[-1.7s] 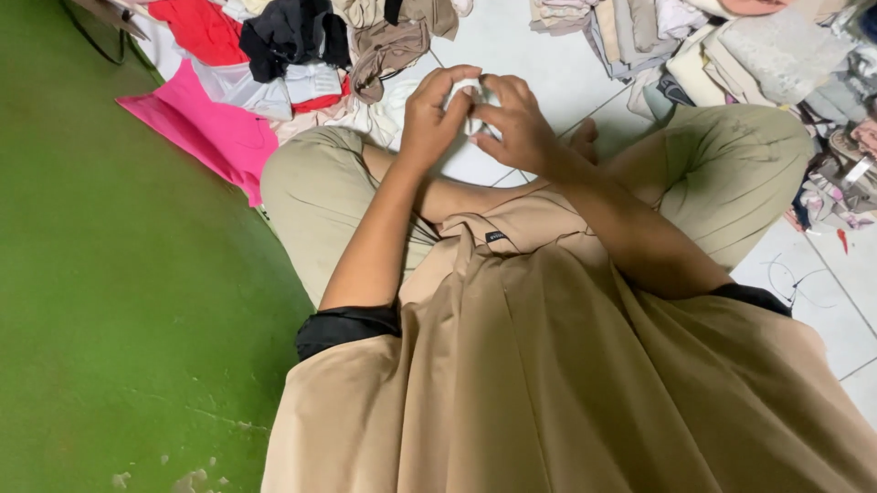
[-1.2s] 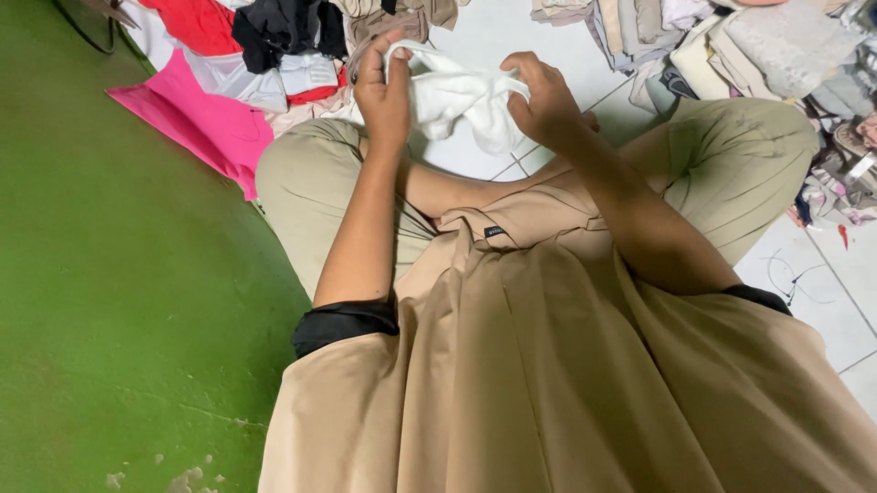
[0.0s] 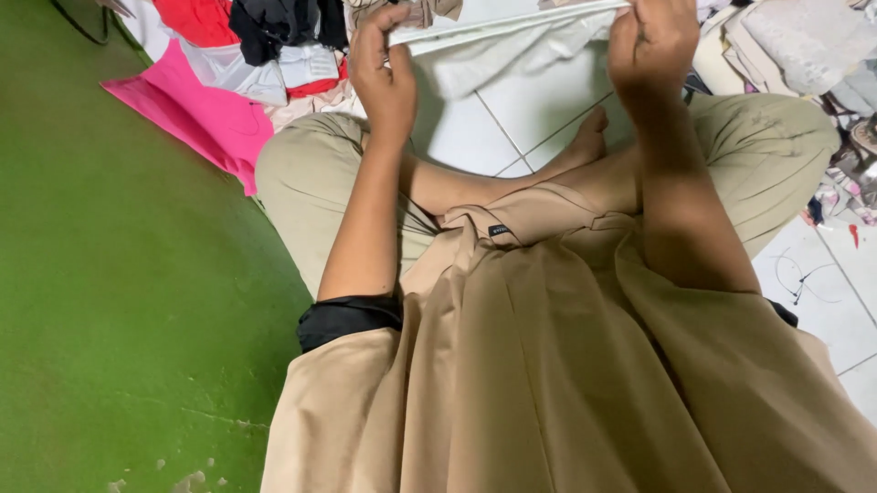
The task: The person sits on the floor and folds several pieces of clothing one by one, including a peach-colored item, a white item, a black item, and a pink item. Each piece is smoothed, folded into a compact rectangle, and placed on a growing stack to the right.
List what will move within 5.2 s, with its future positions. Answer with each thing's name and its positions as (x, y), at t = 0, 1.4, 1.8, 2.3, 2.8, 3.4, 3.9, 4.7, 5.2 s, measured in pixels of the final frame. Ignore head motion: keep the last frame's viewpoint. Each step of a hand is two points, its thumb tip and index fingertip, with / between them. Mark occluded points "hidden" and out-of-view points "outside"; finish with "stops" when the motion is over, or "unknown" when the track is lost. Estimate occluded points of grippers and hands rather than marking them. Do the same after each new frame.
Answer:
white underwear: (500, 48) (465, 69) (473, 81) (477, 71) (461, 82) (474, 89) (509, 92) (507, 89) (494, 88)
left hand: (392, 48)/(403, 11) (427, 106)/(427, 97) (407, 92)/(399, 75) (411, 83)/(403, 82) (392, 73)/(391, 80) (397, 76)/(392, 79) (491, 89)/(486, 87) (468, 113)/(484, 94) (473, 112)/(440, 104)
right hand: (639, 13)/(643, 43) (479, 85)/(477, 37) (494, 32)/outside (515, 12)/(509, 7) (506, 113)/(485, 112) (470, 143)/(453, 113) (540, 83)/(538, 69) (532, 114)/(564, 79) (543, 111)/(548, 101)

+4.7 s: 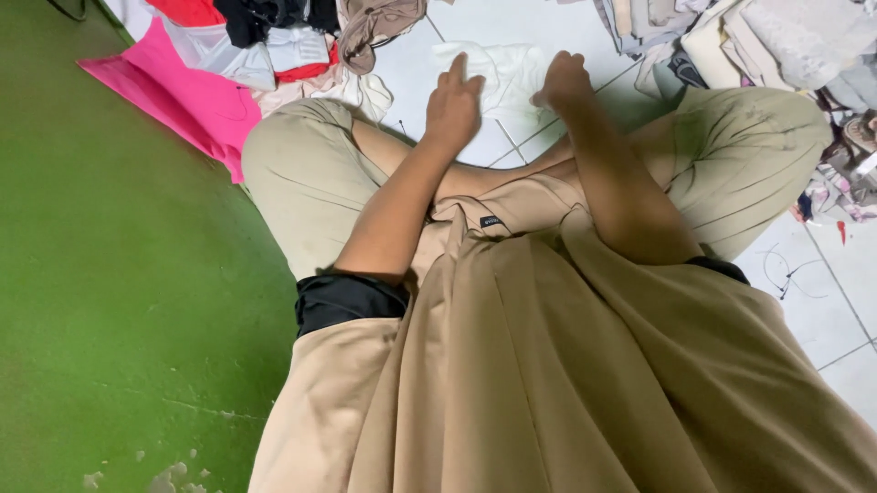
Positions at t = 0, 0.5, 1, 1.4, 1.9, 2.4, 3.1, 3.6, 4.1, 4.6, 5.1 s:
white underwear: (503, 78) (489, 76) (473, 62) (483, 53) (481, 71) (473, 71) (478, 80) (475, 81) (475, 71) (472, 68) (479, 102)
left hand: (463, 102)/(480, 83) (468, 101)/(434, 92) (453, 82)/(442, 71) (489, 99)/(494, 59) (473, 93)/(454, 73) (468, 80)/(445, 73) (482, 102)/(459, 62) (476, 100)/(444, 54) (467, 102)/(450, 65) (467, 101)/(439, 81) (456, 85)/(449, 80)
right hand: (529, 104)/(561, 68) (539, 101)/(545, 91) (493, 74)/(494, 72) (486, 57)/(497, 69) (493, 91)/(493, 67) (489, 94)/(501, 60) (486, 102)/(490, 62) (482, 102)/(500, 49) (484, 138)/(472, 83) (479, 131)/(473, 86) (495, 108)/(496, 89)

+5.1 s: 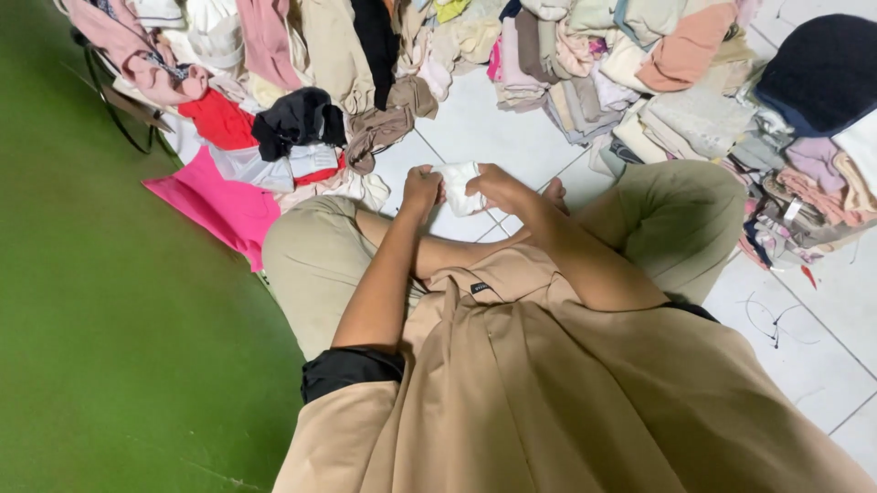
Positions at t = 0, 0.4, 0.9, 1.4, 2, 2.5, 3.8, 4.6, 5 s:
white underwear: (460, 188) (559, 4) (573, 16) (554, 34) stops
black underwear: (375, 44) (375, 44) (375, 44) (375, 44) (370, 43) (347, 55) (453, 150) (453, 102) (468, 163)
left hand: (439, 175)/(434, 173) (442, 169)/(444, 162) (425, 160)/(429, 153) (355, 133)/(354, 126) (382, 122)/(386, 115) (383, 121)/(398, 120) (457, 180)/(459, 169) (367, 146)/(396, 126) (425, 210)/(435, 210)
right hand: (471, 189)/(471, 175) (565, 10)/outside (554, 69)/(556, 23) (463, 74)/(438, 55) (397, 64)/(391, 39) (415, 54)/(386, 29) (490, 163)/(473, 158) (565, 103)/(538, 102) (536, 180)/(540, 181)

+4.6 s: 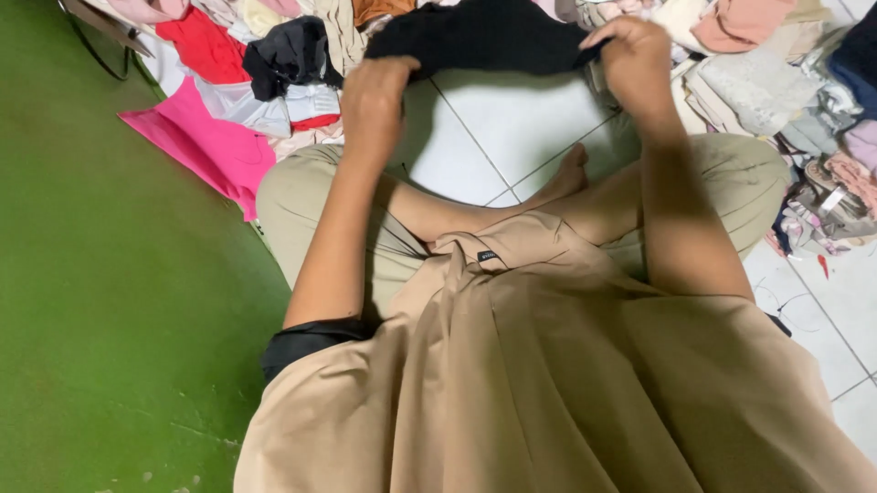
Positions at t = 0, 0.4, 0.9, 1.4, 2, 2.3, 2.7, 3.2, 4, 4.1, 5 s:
black underwear: (486, 37) (488, 115) (488, 110) (480, 106) (472, 109) (469, 108) (468, 114) (470, 129) (477, 135) (480, 135) (505, 125)
left hand: (378, 86)/(415, 64) (434, 164)/(445, 164) (438, 162)/(434, 139) (430, 152)/(424, 132) (423, 138)/(425, 129) (429, 135)/(424, 126) (429, 134)/(421, 122) (396, 127)/(394, 115) (403, 124)/(393, 127) (402, 121)/(398, 131) (479, 119)/(464, 113)
right hand: (615, 50)/(583, 46) (561, 138)/(564, 140) (525, 145)/(507, 131) (517, 134)/(519, 118) (480, 97)/(487, 67) (485, 51)/(479, 49) (475, 59)/(482, 45) (516, 117)/(503, 127) (502, 166)/(486, 155) (488, 179)/(460, 156) (556, 112)/(549, 106)

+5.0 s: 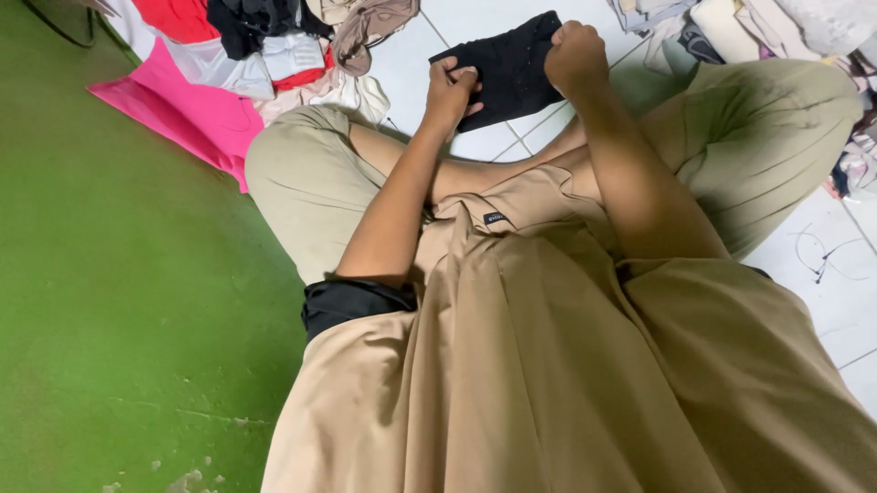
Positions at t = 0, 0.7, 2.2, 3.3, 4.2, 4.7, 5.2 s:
black underwear: (504, 71) (497, 71) (484, 83) (472, 79) (476, 83) (471, 68) (462, 72)
left hand: (472, 68)/(457, 61) (470, 97)/(452, 92) (458, 63)/(458, 55) (458, 71)/(459, 74) (471, 121)/(469, 105) (458, 60)/(453, 74) (449, 57)/(448, 79)
right hand: (565, 50)/(557, 44) (547, 72)/(559, 64) (501, 92)/(498, 63) (488, 86)/(502, 43) (506, 95)/(492, 85) (493, 55)/(510, 64) (489, 55)/(479, 41)

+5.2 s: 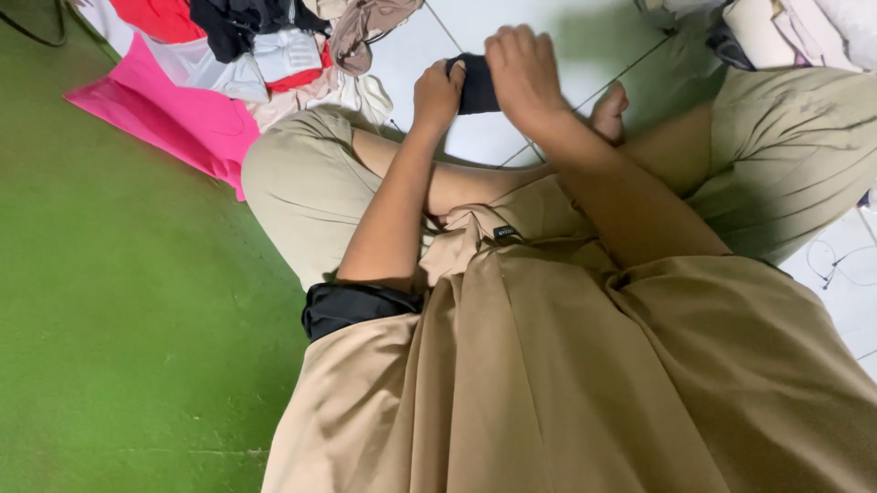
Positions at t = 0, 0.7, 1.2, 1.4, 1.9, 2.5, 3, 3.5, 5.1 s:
black underwear: (474, 84) (474, 93) (497, 118) (491, 116) hidden hidden outside stops
left hand: (458, 60)/(456, 82) (483, 80)/(457, 48) (483, 99)/(470, 78) (478, 89)/(463, 71) (458, 65)/(457, 52) (457, 44)/(460, 38) outside outside (408, 46)/(381, 23)
right hand: (502, 61)/(491, 44) (492, 105)/(492, 88) (502, 110)/(500, 90) (495, 120)/(486, 94) unknown

